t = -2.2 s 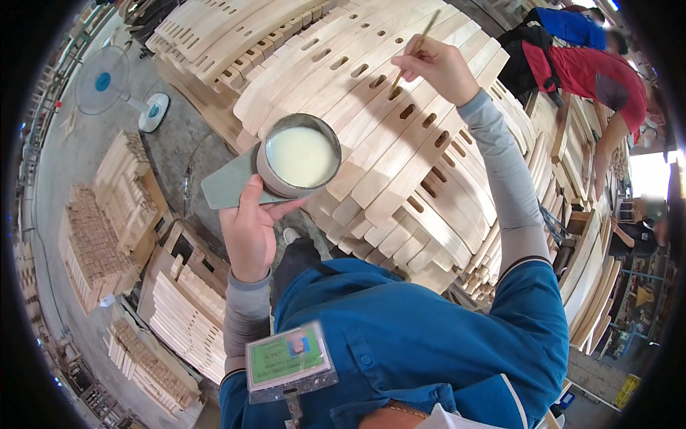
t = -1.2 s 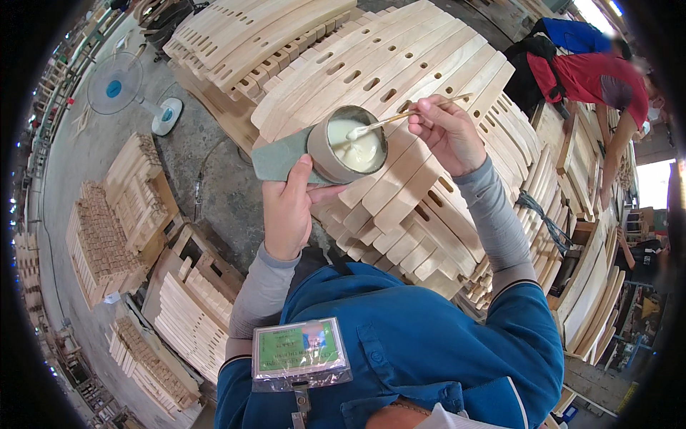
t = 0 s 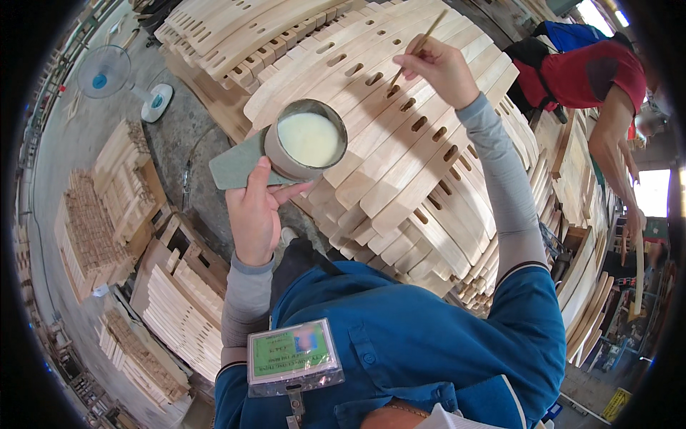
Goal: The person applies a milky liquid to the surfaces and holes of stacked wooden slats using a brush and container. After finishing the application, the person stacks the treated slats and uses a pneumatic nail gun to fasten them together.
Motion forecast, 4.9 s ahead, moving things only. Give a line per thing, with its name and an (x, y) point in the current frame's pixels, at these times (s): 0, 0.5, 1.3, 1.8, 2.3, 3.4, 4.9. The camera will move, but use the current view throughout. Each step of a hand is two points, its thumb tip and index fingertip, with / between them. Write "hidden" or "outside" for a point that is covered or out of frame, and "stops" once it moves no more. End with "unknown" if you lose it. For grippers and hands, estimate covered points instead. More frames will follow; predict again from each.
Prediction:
thin wooden glue brush: (417, 50) (431, 103) (424, 45) (386, 43) (417, 44) (412, 29) (403, 80)
left hand: (261, 160)/(271, 137) (271, 158)/(270, 128) (262, 155)/(275, 138) (252, 162)/(266, 146) (258, 157)/(268, 136) (255, 156)/(265, 138) (255, 142)/(259, 117)
right hand: (399, 59)/(406, 60) (405, 119)/(402, 114) (417, 35)/(418, 38) (366, 57)/(376, 54) (416, 36)/(415, 37) (407, 15)/(407, 27) (373, 102)/(373, 95)

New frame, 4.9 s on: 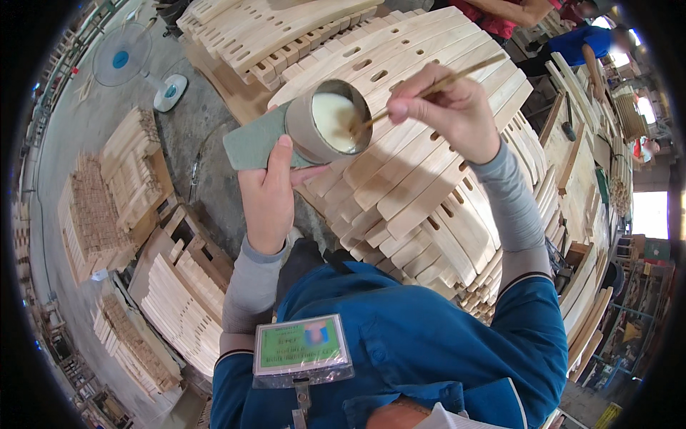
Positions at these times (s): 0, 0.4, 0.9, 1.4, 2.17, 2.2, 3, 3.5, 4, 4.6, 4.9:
thin wooden glue brush: (431, 90) (404, 95) (387, 28) (387, 20) (404, 60) (405, 59) (389, 13) (355, 18) (395, 13) (371, 72) (439, 51)
left hand: (282, 137)/(286, 113) (295, 133)/(306, 117) (257, 138)/(268, 120) (256, 138)/(265, 120) (269, 119)/(270, 98) (270, 119)/(270, 98) (263, 84)/(273, 74) (264, 85)/(273, 76) (269, 82)/(278, 74) (235, 108)/(242, 91) (227, 107)/(234, 84)
right hand: (402, 108)/(401, 102) (425, 77)/(416, 83) (368, 29)/(373, 31) (367, 31)/(374, 31) (382, 71)/(383, 68) (384, 71)/(384, 68) (380, 7)/(385, 12) (340, 32)/(346, 29) (380, 16)/(383, 15) (394, 95)/(386, 89) (460, 47)/(456, 41)

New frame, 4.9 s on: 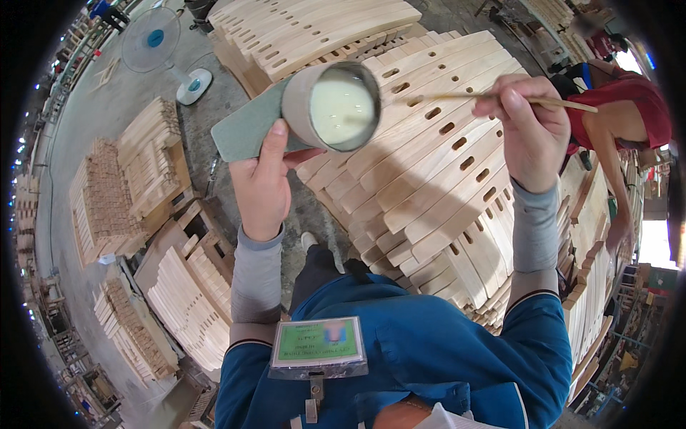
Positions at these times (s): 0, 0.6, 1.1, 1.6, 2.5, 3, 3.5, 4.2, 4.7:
thin wooden glue brush: (488, 97) (482, 167) (509, 60) (477, 48) (458, 37) (470, 30) (442, 24) (461, 26) (579, 152)
left hand: (275, 123)/(281, 98) (295, 129)/(311, 102) (296, 150)/(314, 141) (270, 163)/(279, 147) (269, 160)/(278, 147) (270, 152)/(281, 140) (266, 154)/(280, 144) (249, 175)/(265, 168) (214, 229)/(218, 211)
right hand: (508, 96)/(504, 89) (495, 153)/(502, 170) (508, 49)/(505, 54) (466, 45)/(469, 50) (446, 32)/(454, 38) (463, 17)/(465, 26) (434, 22)/(439, 21) (449, 21)/(457, 23) (596, 148)/(591, 152)

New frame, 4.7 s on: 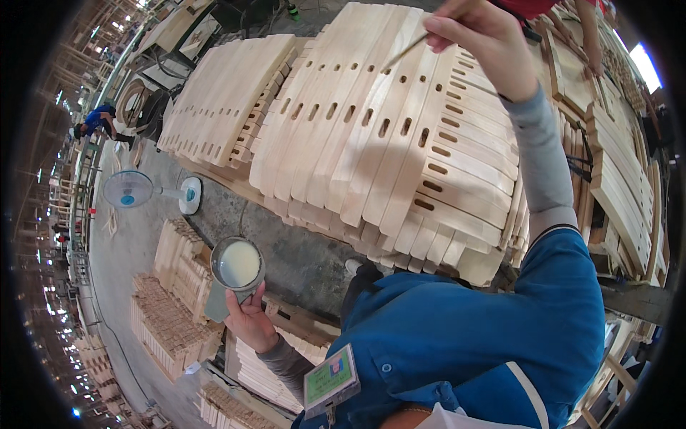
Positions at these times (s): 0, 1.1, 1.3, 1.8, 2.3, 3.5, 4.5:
thin wooden glue brush: (426, 36) (153, 184) (141, 192) (166, 169) (227, 75) (219, 84) (213, 88)
left hand: (227, 294)/(227, 280) (136, 239)/(133, 223) (125, 235)/(121, 222) (142, 212)/(143, 199) (166, 227)/(169, 218) (164, 240)/(167, 232) (160, 241)/(163, 232)
right hand: (434, 16)/(440, 23) (153, 180)/(150, 175) (142, 189)/(137, 186) (163, 156)/(168, 155) (218, 81)/(227, 80) (213, 94)/(222, 91) (209, 96)/(213, 91)

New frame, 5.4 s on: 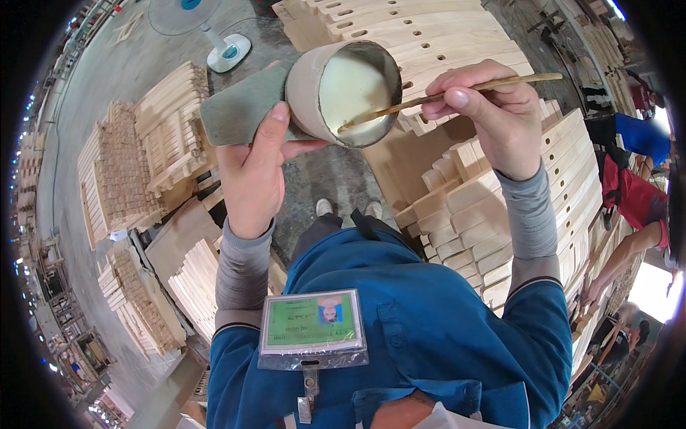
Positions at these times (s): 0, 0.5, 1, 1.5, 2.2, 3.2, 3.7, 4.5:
thin wooden glue brush: (450, 94) (437, 68) (449, 17) (457, 12) (437, 3) outside (434, 27) outside
left hand: (275, 107)/(288, 89) (303, 101)/(314, 89) (261, 118)/(272, 108) (248, 124)/(262, 114) (243, 115)/(257, 104) (242, 100)/(252, 88) (249, 76)/(257, 60) (271, 80)/(283, 70)
right hand: (459, 89)/(448, 84) (465, 55)/(457, 63) (435, 14)/(442, 20) (442, 7)/(450, 14) outside/(429, 6) outside (441, 20)/(437, 19) outside

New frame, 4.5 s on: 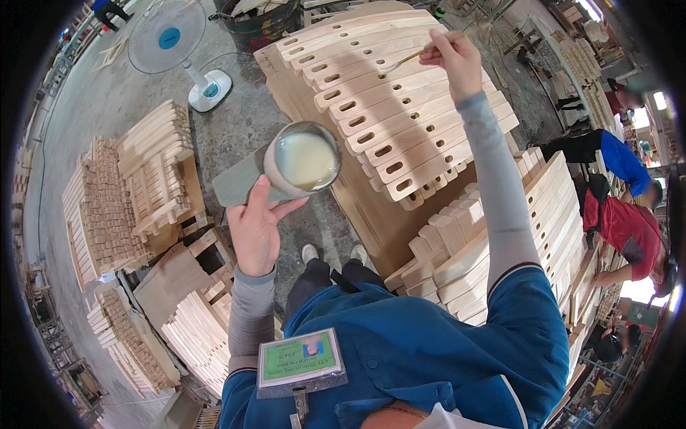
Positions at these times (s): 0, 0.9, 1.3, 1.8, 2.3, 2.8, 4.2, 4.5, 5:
thin wooden glue brush: (424, 50) (411, 38) (400, 28) (415, 37) (469, 64) (394, 16) (456, 187) (454, 230) (452, 164)
left hand: (261, 180)/(272, 165) (233, 195)/(248, 190) (230, 196)/(236, 179) (224, 188)/(233, 172) (242, 185)/(255, 176) (204, 221)/(208, 204) (241, 217)/(243, 184) (262, 237)/(266, 205) (283, 235)/(295, 222)
right hand: (433, 33)/(428, 42) (396, 33)/(403, 41) (381, 27)/(392, 32) (409, 24)/(414, 28) (517, 54)/(503, 46) (384, 8)/(387, 12) (469, 186)/(463, 175) (474, 214)/(473, 215) (465, 148)/(463, 152)

